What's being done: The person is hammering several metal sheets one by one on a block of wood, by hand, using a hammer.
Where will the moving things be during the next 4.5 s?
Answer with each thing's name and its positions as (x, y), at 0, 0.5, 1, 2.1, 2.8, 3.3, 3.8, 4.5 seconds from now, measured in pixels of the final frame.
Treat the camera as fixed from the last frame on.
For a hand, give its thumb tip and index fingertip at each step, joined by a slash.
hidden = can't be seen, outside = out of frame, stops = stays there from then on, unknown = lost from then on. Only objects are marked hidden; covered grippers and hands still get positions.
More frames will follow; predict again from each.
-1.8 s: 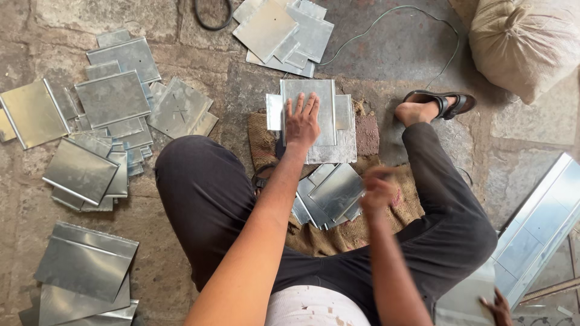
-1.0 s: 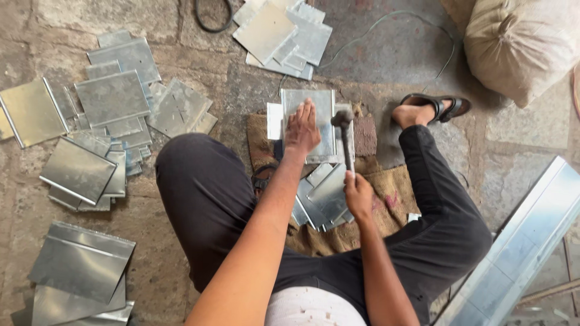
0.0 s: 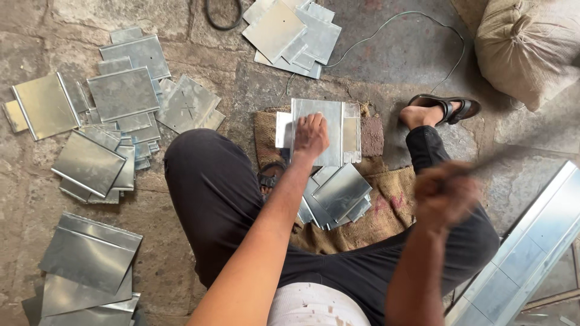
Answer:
ball-peen hammer: (503, 156) (371, 134) (449, 188) (470, 100) (399, 109) (354, 132) (359, 134) (383, 162)
left hand: (320, 127)/(322, 115) (321, 128)/(320, 105) (322, 128)/(321, 105) (324, 133)/(321, 109) (325, 135)/(321, 111) (323, 133)/(321, 110) (325, 134)/(322, 110) (325, 123)/(317, 102)
right hand: (463, 178)/(436, 173) (369, 170)/(361, 181) (413, 180)/(403, 169) (433, 165)/(412, 171) (397, 155)/(380, 167) (363, 150)/(357, 165) (360, 155)/(355, 168) (378, 184)/(373, 196)

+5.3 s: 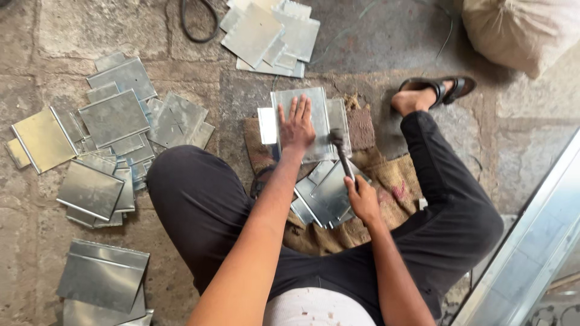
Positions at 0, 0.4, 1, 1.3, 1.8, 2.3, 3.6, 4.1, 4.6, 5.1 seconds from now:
ball-peen hammer: (344, 163) (376, 163) (352, 169) (355, 169) (367, 178) (385, 167) (368, 160) (356, 160) (352, 155) (421, 202)
tabbed metal sheet: (301, 125) (302, 123) (300, 123) (311, 107) (318, 126) (312, 126) (299, 129) (300, 125) (301, 128) (301, 121)
left hand: (307, 118)/(307, 97) (310, 120)/(308, 98) (270, 109)/(253, 102) (281, 92)/(279, 97) (325, 167)/(330, 162) (318, 119)/(287, 102) (317, 105)/(315, 90) (311, 105)/(303, 86) (308, 117)/(304, 97) (307, 110)/(303, 92)
right hand: (354, 178)/(353, 185) (366, 185)/(360, 190) (353, 186)/(357, 197) (352, 187)/(353, 193) (360, 184)/(359, 189) (368, 184)/(370, 182) (358, 184)/(357, 179) (350, 186)/(347, 185) (353, 176)/(349, 188) (380, 191)/(371, 187)

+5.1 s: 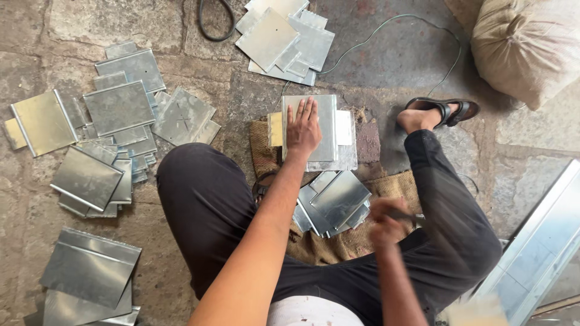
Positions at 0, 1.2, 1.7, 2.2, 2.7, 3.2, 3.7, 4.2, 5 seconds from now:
ball-peen hammer: (426, 220) (521, 275) (398, 149) (348, 159) (499, 257) (507, 198) (378, 141) (374, 165) (366, 146)
tabbed metal sheet: (310, 129) (310, 132) (310, 131) (310, 130) (311, 140) (311, 139) (311, 139) (312, 139) (313, 148)
left hand: (317, 118)/(314, 100) (315, 125)/(313, 104) (312, 125)/(318, 107) (311, 125)/(316, 98) (312, 134)/(317, 108) (313, 133)/(318, 107) (314, 135)/(317, 107) (313, 133)/(317, 107) (316, 142)/(319, 117)
right hand: (387, 206)/(377, 201) (496, 284)/(461, 245) (403, 188)/(387, 200) (355, 178)/(348, 195) (437, 230)/(421, 205) (478, 213)/(447, 201) (376, 175)/(369, 190) (368, 189)/(360, 203) (365, 176)/(359, 189)

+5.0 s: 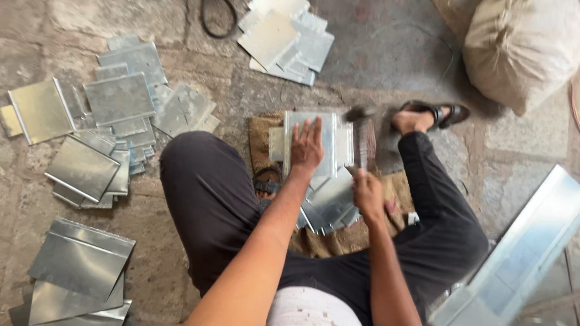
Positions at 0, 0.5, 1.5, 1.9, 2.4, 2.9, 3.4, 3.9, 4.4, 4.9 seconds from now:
ball-peen hammer: (362, 143) (398, 169) (367, 144) (357, 162) (360, 170) (354, 170) (355, 166) (356, 163) (353, 161) (338, 165)
tabbed metal sheet: (311, 145) (310, 146) (309, 125) (309, 125) (308, 125) (299, 132) (300, 119) (299, 128) (306, 136) (305, 131)
left hand: (314, 139)/(317, 114) (313, 142)/(317, 115) (315, 121)/(316, 93) (311, 118)/(315, 91) (323, 136)/(323, 105) (325, 131)/(326, 111) (327, 110)/(331, 93) (304, 94)/(288, 75) (295, 104)/(274, 88) (315, 120)/(308, 101)
right hand: (362, 172)/(355, 185) (376, 172)/(362, 172) (363, 171)/(356, 184) (356, 190)/(349, 201) (361, 195)/(356, 211) (356, 192)/(348, 205) (355, 191)/(348, 203) (354, 187)/(348, 191) (350, 190)/(347, 193) (339, 188)/(338, 201)

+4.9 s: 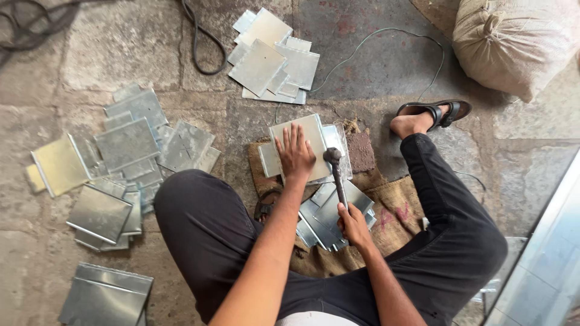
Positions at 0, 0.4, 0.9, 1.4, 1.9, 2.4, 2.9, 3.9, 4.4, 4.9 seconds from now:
ball-peen hammer: (337, 179) (416, 172) (345, 179) (450, 224) (487, 190) (381, 148) (346, 172) (493, 158) (365, 149) (348, 154)
tabbed metal sheet: (300, 150) (304, 141) (304, 141) (304, 142) (305, 146) (306, 148) (307, 153) (309, 165) stops
left hand: (307, 139)/(298, 121) (311, 133)/(307, 114) (310, 134)/(306, 116) (310, 134)/(308, 118) (314, 141)/(314, 126) (316, 145)/(316, 129) (316, 146)/(311, 124) (312, 162)/(309, 136) stops
right hand: (341, 203)/(343, 216) (399, 206)/(385, 210) (354, 204)/(351, 216) (398, 214)/(379, 203) (444, 211)/(415, 200) (379, 186)/(369, 199) (358, 192)/(353, 204) (439, 204)/(414, 194) (376, 182)/(363, 193) (363, 174)/(357, 189)

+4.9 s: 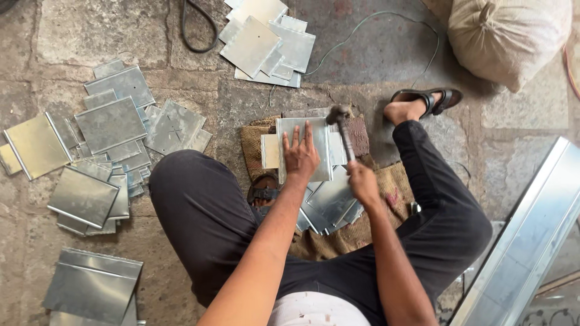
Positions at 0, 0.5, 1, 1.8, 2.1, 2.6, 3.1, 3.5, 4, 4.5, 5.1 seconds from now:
ball-peen hammer: (344, 139) (353, 135) (357, 153) (340, 171) (343, 172) (378, 149) (361, 156) (339, 172) (340, 164) (331, 163) (330, 166)
tabbed metal sheet: (304, 150) (304, 142) (302, 126) (300, 123) (298, 124) (293, 137) (292, 135) (292, 125) (292, 125) (264, 71) (267, 35)
left hand: (311, 146)/(306, 121) (309, 139)/(303, 113) (305, 121)/(302, 94) (305, 120)/(300, 91) (303, 120)/(302, 93) (301, 133)/(304, 116) (301, 130)/(302, 111) (298, 121)/(301, 100) (261, 111)/(237, 101) (249, 99)/(225, 101) (260, 128)/(247, 121)
right hand: (358, 159)/(352, 174) (358, 160)/(353, 178) (356, 175)/(352, 191) (351, 194)/(349, 207) (352, 194)/(345, 209) (365, 178)/(359, 188) (361, 188)/(352, 199) (349, 194)/(347, 208) (340, 177)/(334, 196) (330, 174)/(324, 183) (413, 177)/(412, 177)

